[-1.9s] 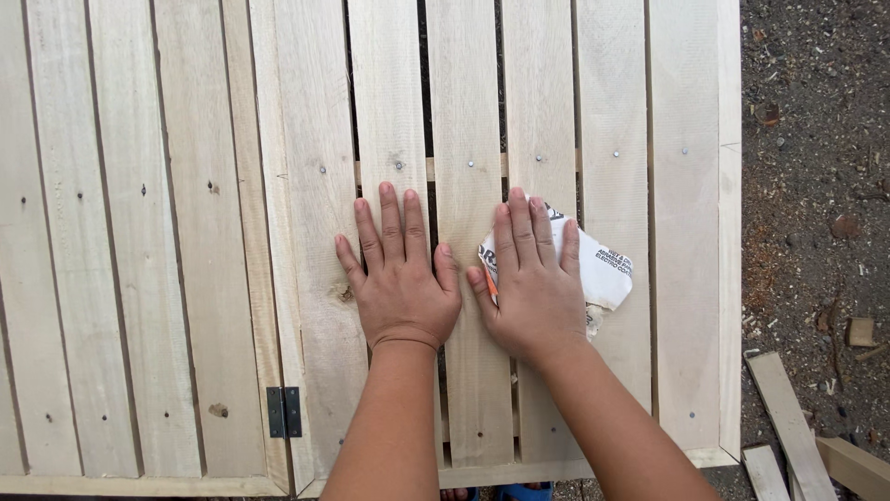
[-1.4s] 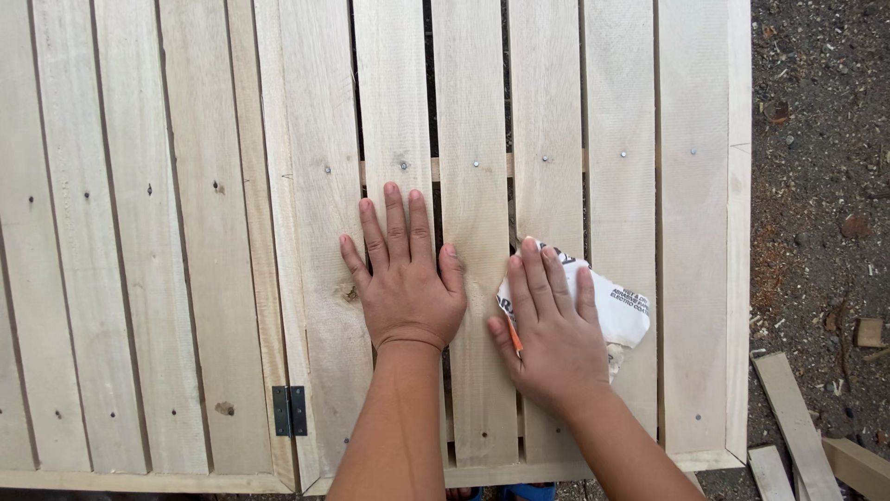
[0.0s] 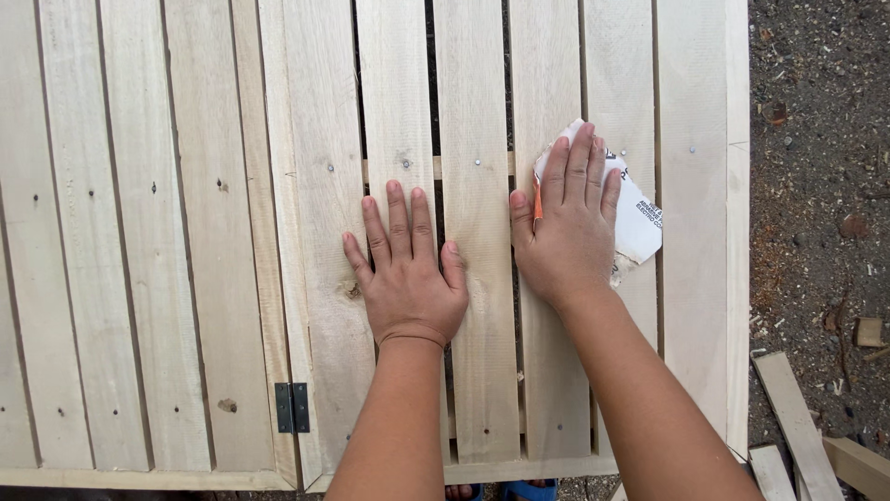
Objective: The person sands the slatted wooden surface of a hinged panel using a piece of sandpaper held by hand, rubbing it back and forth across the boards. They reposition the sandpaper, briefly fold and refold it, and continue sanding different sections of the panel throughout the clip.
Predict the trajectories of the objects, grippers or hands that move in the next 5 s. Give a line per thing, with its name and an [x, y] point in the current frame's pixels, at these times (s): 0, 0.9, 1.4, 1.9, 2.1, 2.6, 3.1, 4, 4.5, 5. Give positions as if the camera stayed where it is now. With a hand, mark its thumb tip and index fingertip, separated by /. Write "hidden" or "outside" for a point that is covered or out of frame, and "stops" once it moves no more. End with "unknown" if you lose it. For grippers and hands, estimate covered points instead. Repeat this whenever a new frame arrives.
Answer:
torn orange sandpaper with white printed backing: [595, 199] [581, 380] [615, 355] [568, 279] [735, 254] [735, 251] [693, 306] [418, 332] [498, 316] [477, 297]
left hand: [447, 246]/[412, 190] [450, 246]/[414, 191] [446, 246]/[412, 190] [442, 245]/[408, 191] [442, 246]/[408, 192] [438, 250]/[407, 199] [456, 277]/[450, 219] [388, 196]/[392, 139] [393, 197]/[400, 143] [451, 192]/[468, 219]
right hand: [518, 197]/[569, 144] [501, 392]/[517, 325] [546, 359]/[571, 298] [502, 285]/[534, 227] [682, 212]/[753, 190] [691, 229]/[757, 203] [635, 273]/[707, 258] [402, 261]/[460, 229] [586, 285]/[557, 237] [583, 298]/[546, 267]

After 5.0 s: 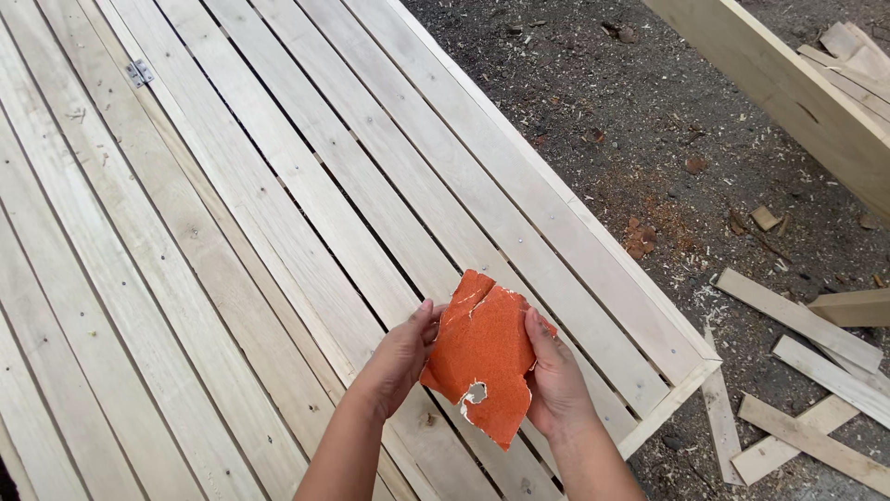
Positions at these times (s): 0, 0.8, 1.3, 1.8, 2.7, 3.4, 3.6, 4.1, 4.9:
torn orange sandpaper with white printed backing: [483, 354] [547, 261] [445, 233] [376, 216] [427, 332] [330, 299] [390, 278] [379, 292] [302, 304]
left hand: [428, 304]/[447, 313] [513, 252]/[517, 260] [385, 232]/[391, 241] [355, 243]/[358, 240] [368, 380]/[327, 406] [357, 369]/[318, 395] [354, 362]/[316, 387] [347, 353]/[308, 380] [341, 376]/[308, 399]
right hand: [536, 312]/[508, 309] [567, 232]/[564, 247] [473, 211]/[466, 218] [407, 191]/[397, 210] [464, 354]/[428, 369] [375, 325]/[317, 334] [435, 317]/[373, 321] [421, 317]/[355, 334] [318, 351]/[278, 356]

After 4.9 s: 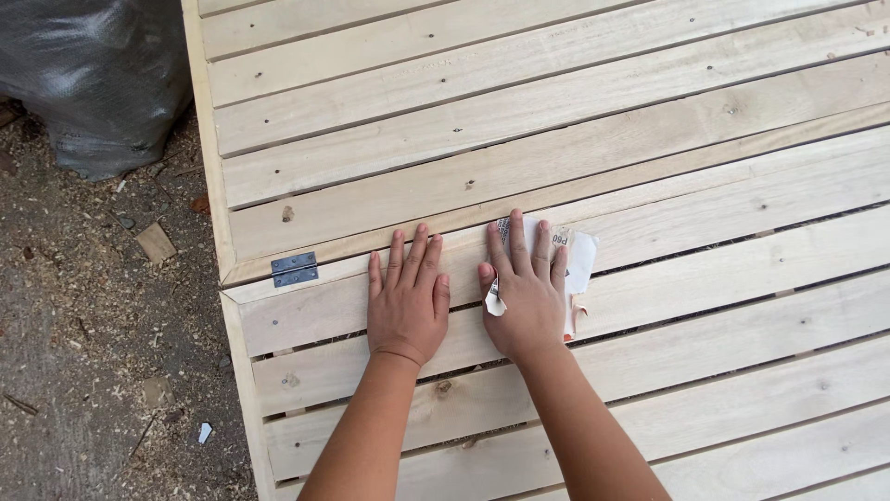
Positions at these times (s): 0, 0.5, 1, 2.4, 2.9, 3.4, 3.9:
torn orange sandpaper with white printed backing: [541, 276] [489, 280] [508, 260] [558, 297] [515, 290] [441, 300] [365, 300]
left hand: [443, 282]/[435, 240] [390, 338]/[357, 297] [397, 336]/[363, 294] [298, 347]/[259, 324] stops
right hand: [479, 274]/[492, 229] [436, 291]/[451, 242] [450, 262]/[470, 209] [504, 282]/[537, 239] [469, 279]/[492, 233] [395, 315]/[405, 264] [329, 321]/[330, 266]

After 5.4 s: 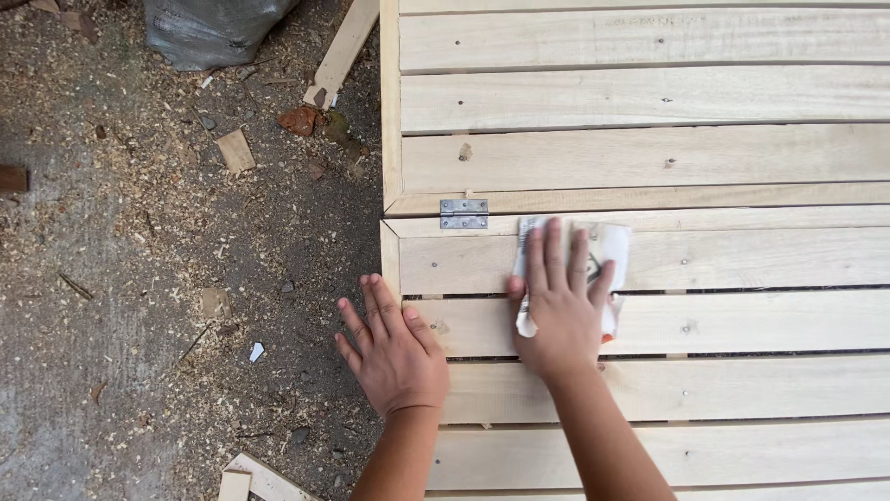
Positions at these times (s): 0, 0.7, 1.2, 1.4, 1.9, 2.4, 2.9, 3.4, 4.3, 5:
torn orange sandpaper with white printed backing: [570, 277] [494, 286] [591, 287] [591, 314] [549, 355] [515, 324] [675, 242] [610, 288] [635, 377] [649, 287]
left hand: [410, 309]/[373, 275] [411, 305]/[375, 273] [407, 296]/[372, 266] [409, 300]/[375, 270] [502, 302]/[497, 287] [492, 285]/[487, 277] [558, 272]/[524, 212] [502, 291]/[481, 239] [505, 289]/[484, 236] [498, 285]/[477, 234]
right hand: [524, 286]/[540, 232] [462, 328]/[440, 277] [550, 302]/[549, 246] [582, 315]/[550, 308] [598, 276]/[569, 280] [631, 286]/[631, 294] [710, 280]/[728, 286] [550, 291]/[578, 233] [574, 394]/[599, 324] [587, 296]/[623, 232]

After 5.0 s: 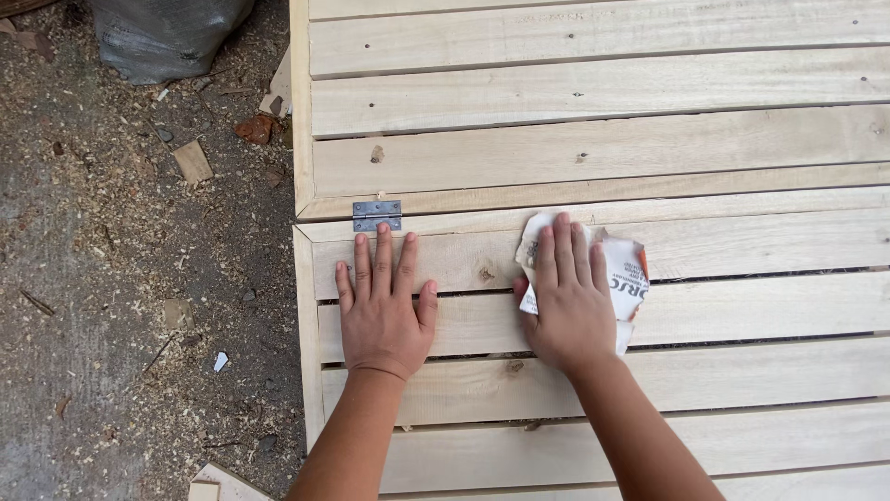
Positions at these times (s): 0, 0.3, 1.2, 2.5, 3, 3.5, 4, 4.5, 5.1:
torn orange sandpaper with white printed backing: [581, 278] [577, 350] [562, 274] [510, 254] [506, 352] [587, 339] [502, 279] [589, 261] [516, 291]
left hand: [432, 282]/[409, 233] [431, 280]/[409, 230] [431, 285]/[409, 233] [401, 307]/[364, 258] [403, 308]/[365, 259] [403, 306]/[365, 257] [403, 310]/[365, 262] [399, 313]/[365, 266] [393, 316]/[358, 269]
right hand: [524, 290]/[554, 225] [534, 386]/[546, 309] [501, 284]/[532, 226] [451, 259]/[477, 199] [448, 342]/[466, 285] [587, 318]/[645, 277] [488, 305]/[536, 262] [568, 280]/[617, 243] [479, 334]/[487, 262]

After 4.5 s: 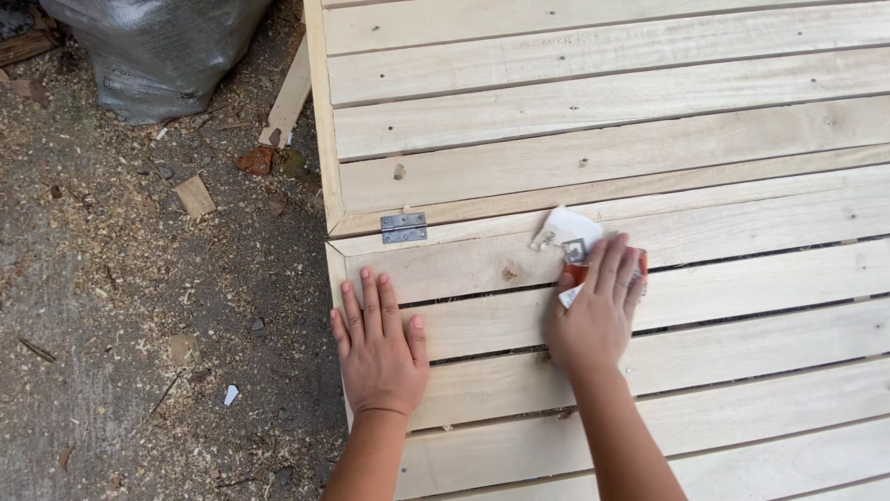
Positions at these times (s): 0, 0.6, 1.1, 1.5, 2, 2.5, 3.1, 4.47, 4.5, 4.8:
torn orange sandpaper with white printed backing: [587, 256] [522, 291] [651, 263] [702, 247] [656, 272] [576, 307] [574, 331] [499, 354] [511, 346] [535, 359]
left hand: [416, 319]/[380, 277] [410, 322]/[373, 280] [407, 320]/[370, 278] [407, 322]/[381, 277] [412, 338]/[386, 292] [430, 276]/[425, 227] [434, 274]/[435, 224] [421, 282]/[421, 232] [420, 283]/[421, 233] [422, 294]/[424, 244]
right hand: [570, 274]/[610, 238] [490, 335]/[492, 266] [594, 283]/[646, 235] [644, 257]/[687, 215] [595, 271]/[645, 242] [533, 312]/[582, 278] [512, 336]/[571, 302] [454, 332]/[514, 290] [457, 328]/[519, 287] [486, 326]/[541, 297]

